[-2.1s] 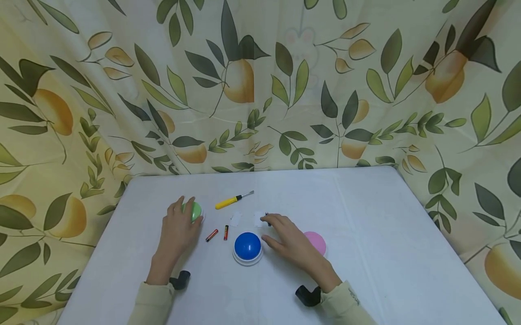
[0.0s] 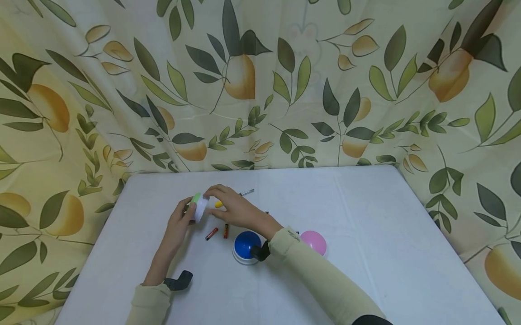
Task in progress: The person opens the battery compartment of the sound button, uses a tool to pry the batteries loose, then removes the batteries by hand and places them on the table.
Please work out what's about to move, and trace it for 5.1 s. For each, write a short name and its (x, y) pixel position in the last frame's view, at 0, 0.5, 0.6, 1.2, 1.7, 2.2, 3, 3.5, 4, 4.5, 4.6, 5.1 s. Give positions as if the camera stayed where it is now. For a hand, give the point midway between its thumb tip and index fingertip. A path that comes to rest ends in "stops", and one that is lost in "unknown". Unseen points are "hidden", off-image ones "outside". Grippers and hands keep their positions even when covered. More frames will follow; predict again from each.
green and white sound button: (198, 208) (211, 207) (214, 208) (229, 216) (236, 218) (241, 219) (246, 231) stops
left hand: (205, 199) (216, 200) (219, 201) (234, 207) (241, 211) (249, 217) (259, 233) (258, 237) stops
right hand: (216, 203) (220, 203) (222, 204) (242, 212) (250, 214) (259, 209) (264, 224) (263, 224) (263, 226) stops

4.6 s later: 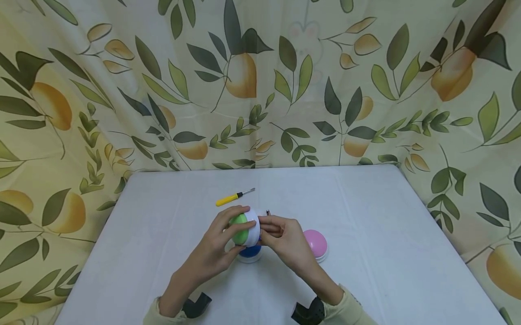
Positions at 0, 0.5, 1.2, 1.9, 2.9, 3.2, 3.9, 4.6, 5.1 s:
green and white sound button: (246, 227) (246, 228) (244, 226) (237, 226) (229, 225) (228, 221) (227, 213) (215, 204) (207, 204)
white battery cover: hidden hidden (261, 225) (291, 209) (309, 219) (309, 219) hidden hidden hidden
purple and orange battery: hidden hidden hidden hidden hidden hidden (231, 206) (216, 198) (207, 198)
left hand: (259, 237) (261, 237) (258, 232) (251, 230) (243, 226) (241, 222) (231, 204) (214, 191) (206, 190)
right hand: (266, 226) (267, 225) (275, 221) (307, 206) (321, 214) (321, 213) (318, 210) (282, 197) (251, 196)

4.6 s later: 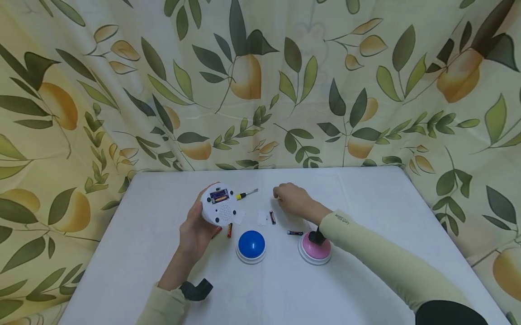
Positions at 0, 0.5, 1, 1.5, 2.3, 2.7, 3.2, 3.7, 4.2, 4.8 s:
green and white sound button: (219, 205) (211, 204) (210, 207) (213, 209) (217, 209) (222, 212) (227, 212) (230, 213) (236, 220) (239, 226)
yellow-handled screwdriver: (239, 197) (239, 197) hidden hidden (248, 180) (267, 184) (268, 191) (266, 193) (274, 200) (280, 209)
purple and orange battery: (220, 199) (212, 198) (212, 201) (214, 203) (216, 203) (222, 205) (227, 206) (231, 206) (236, 214) (239, 220)
left hand: (218, 192) (210, 190) (210, 191) (214, 193) (218, 195) (223, 197) (228, 199) (229, 197) (234, 205) (236, 211)
right hand: (285, 198) (254, 197) (236, 197) (232, 196) (255, 176) (275, 179) (277, 185) (276, 185) (290, 191) (300, 199)

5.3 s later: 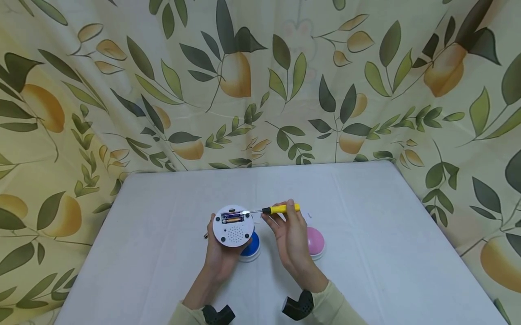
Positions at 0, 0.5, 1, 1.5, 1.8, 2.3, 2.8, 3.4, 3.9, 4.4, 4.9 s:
green and white sound button: (234, 226) (233, 226) (233, 226) (238, 225) (242, 224) (249, 221) (254, 216) (255, 211) stops
yellow-handled screwdriver: (271, 210) (271, 213) (272, 213) (278, 209) (277, 210) (270, 213) (266, 221) (252, 245) (244, 250) stops
purple and orange battery: (233, 220) (232, 221) (233, 220) (237, 218) (239, 218) (247, 216) (252, 211) (251, 207) stops
left hand: (232, 212) (234, 212) (236, 212) (237, 212) (240, 212) (246, 210) (249, 208) (247, 205) (245, 204) stops
right hand: (293, 201) (293, 205) (294, 205) (301, 200) (298, 200) (284, 204) (271, 217) (256, 248) (242, 261) (241, 262) (246, 263)

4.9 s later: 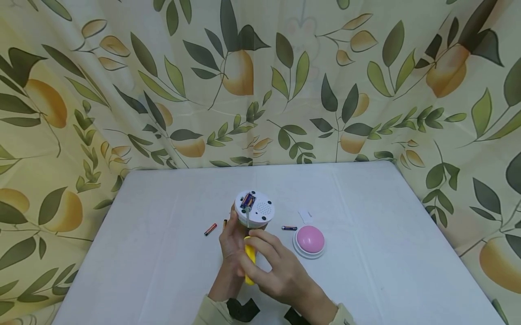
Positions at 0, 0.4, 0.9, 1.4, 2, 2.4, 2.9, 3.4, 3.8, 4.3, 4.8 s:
green and white sound button: (255, 209) (254, 208) (252, 208) (250, 210) (244, 214) (242, 217) (241, 220) (242, 220) (241, 220) (244, 223) (247, 235)
yellow-handled screwdriver: (250, 247) (269, 231) (304, 202) (319, 191) (320, 196) (333, 202) (340, 211) (339, 215) stops
purple and orange battery: (251, 203) (249, 203) (247, 203) (245, 204) (240, 207) (239, 211) (238, 213) (238, 213) (236, 213) (243, 216) (247, 228)
left hand: (244, 202) (245, 203) (242, 202) (240, 204) (237, 206) (236, 209) (235, 210) (235, 210) (234, 210) (239, 211) (246, 215)
right hand: (248, 260) (272, 237) (325, 193) (346, 188) (355, 197) (357, 205) (355, 214) (355, 221) (355, 224) (355, 222) (335, 210)

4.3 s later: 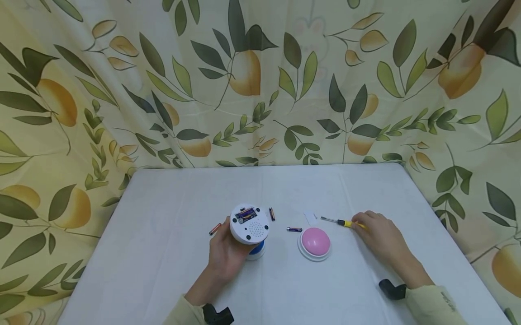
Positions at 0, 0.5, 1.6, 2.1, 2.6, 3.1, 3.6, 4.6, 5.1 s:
green and white sound button: (249, 224) (252, 236) (269, 256) (271, 255) (272, 255) (270, 256) (260, 258) (238, 247) (239, 246)
purple and orange battery: (248, 217) (252, 228) (271, 248) (275, 246) (276, 245) (272, 243) (275, 226) (271, 237) (270, 241)
left hand: (245, 212) (251, 215) (274, 234) (276, 234) (275, 233) (274, 233) (260, 235) (239, 224) (239, 224)
right hand: (361, 225) (341, 213) (283, 240) (277, 246) (277, 247) (281, 240) (284, 219) (279, 229) (279, 232)

